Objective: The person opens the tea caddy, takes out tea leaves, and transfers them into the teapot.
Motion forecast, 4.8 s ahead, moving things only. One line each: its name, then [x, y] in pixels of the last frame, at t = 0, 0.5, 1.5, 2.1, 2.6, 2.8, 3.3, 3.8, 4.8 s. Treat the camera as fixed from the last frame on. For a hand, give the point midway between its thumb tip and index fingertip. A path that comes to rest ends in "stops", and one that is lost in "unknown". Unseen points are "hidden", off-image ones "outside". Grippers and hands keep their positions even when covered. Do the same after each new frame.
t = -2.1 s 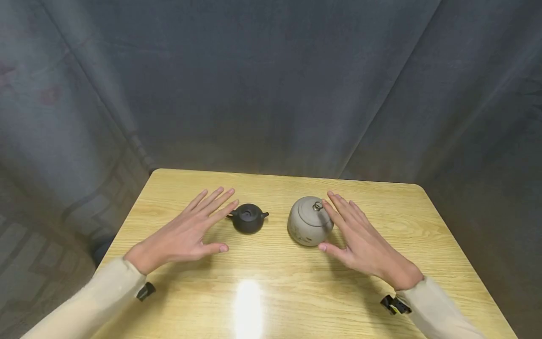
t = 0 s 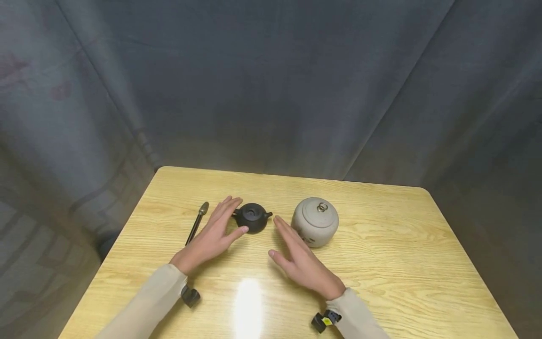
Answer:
small dark teapot lid: [252, 213] [252, 213] [254, 213] [255, 212] [251, 207] [246, 204] [237, 211] [230, 222] [226, 232]
left hand: [246, 215] [249, 209] [256, 211] [256, 211] [252, 206] [248, 204] [237, 212] [232, 224] [227, 233]
right hand: [275, 237] [271, 226] [258, 216] stops

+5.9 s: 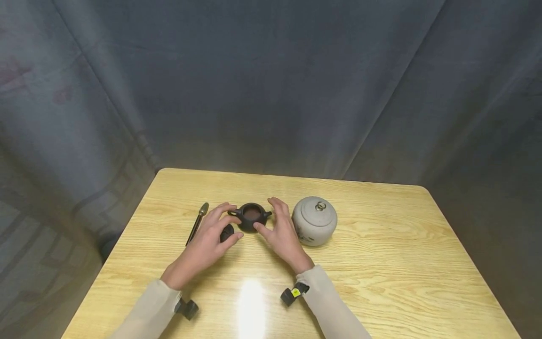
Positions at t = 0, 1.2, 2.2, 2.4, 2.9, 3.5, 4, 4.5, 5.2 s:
grey tea caddy lid with ring pull: [318, 211] [318, 211] [318, 211] [318, 211] [316, 211] [316, 211] [315, 211] [315, 210] [340, 192]
left hand: [242, 232] [283, 240] [302, 219] [306, 219] [311, 216] [315, 213] stops
right hand: [264, 212] [299, 202] [326, 206] [326, 205] [324, 207] [323, 207] [325, 211] [323, 211] [345, 186]

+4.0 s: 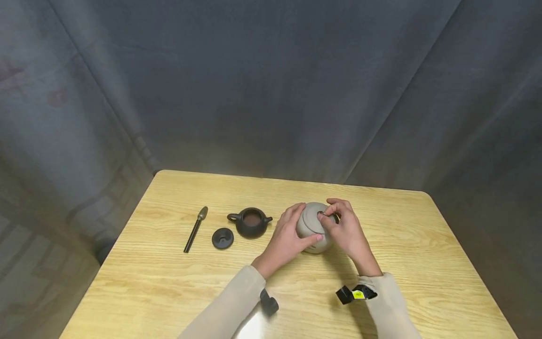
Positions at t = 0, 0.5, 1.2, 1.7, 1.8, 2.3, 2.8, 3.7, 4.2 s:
grey tea caddy lid with ring pull: [318, 218] [317, 217] [345, 200] [350, 217] [355, 216] [353, 218] [347, 217] stops
right hand: [327, 217] [326, 218] [350, 193] [357, 210] [362, 210] [362, 215] [359, 216] [355, 214] [343, 216]

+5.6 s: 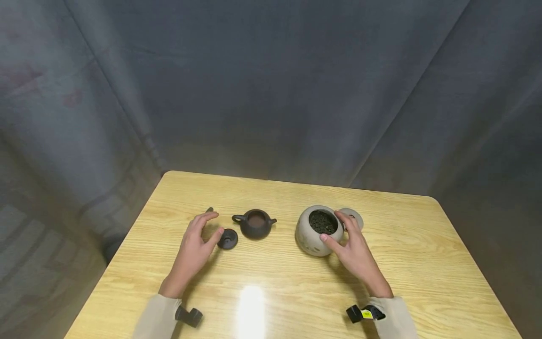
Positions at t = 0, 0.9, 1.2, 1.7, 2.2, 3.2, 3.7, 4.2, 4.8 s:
dark long-handled tea scoop: [208, 212] [203, 228] [203, 228] [193, 219] [197, 200] [270, 208] [296, 210] [306, 213] [308, 221]
left hand: [221, 224] [194, 246] [191, 248] [177, 234] [177, 213] [245, 213] [280, 216] [297, 215] [296, 226]

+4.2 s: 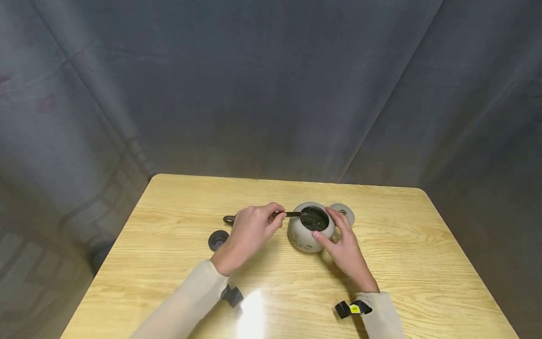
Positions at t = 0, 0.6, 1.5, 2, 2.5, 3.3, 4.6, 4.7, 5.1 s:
dark long-handled tea scoop: [293, 214] [291, 222] [304, 218] [309, 220] [306, 219] [304, 223] [296, 216] stops
left hand: [289, 214] [288, 224] [304, 220] [305, 220] [300, 220] [305, 222] [289, 215] [287, 215] [283, 213]

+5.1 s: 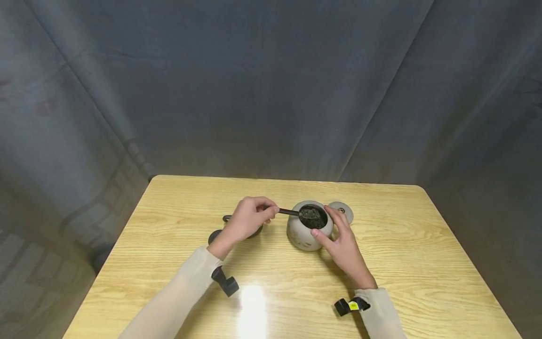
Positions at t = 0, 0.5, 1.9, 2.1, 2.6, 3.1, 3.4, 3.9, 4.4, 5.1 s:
dark long-handled tea scoop: [290, 213] [281, 211] [224, 220] [226, 218] [230, 219] [229, 216] [234, 212] [252, 207] [274, 211] [292, 213]
left hand: [281, 212] [267, 211] [211, 223] [213, 221] [223, 223] [223, 221] [227, 218] [243, 212] [267, 215] [289, 214]

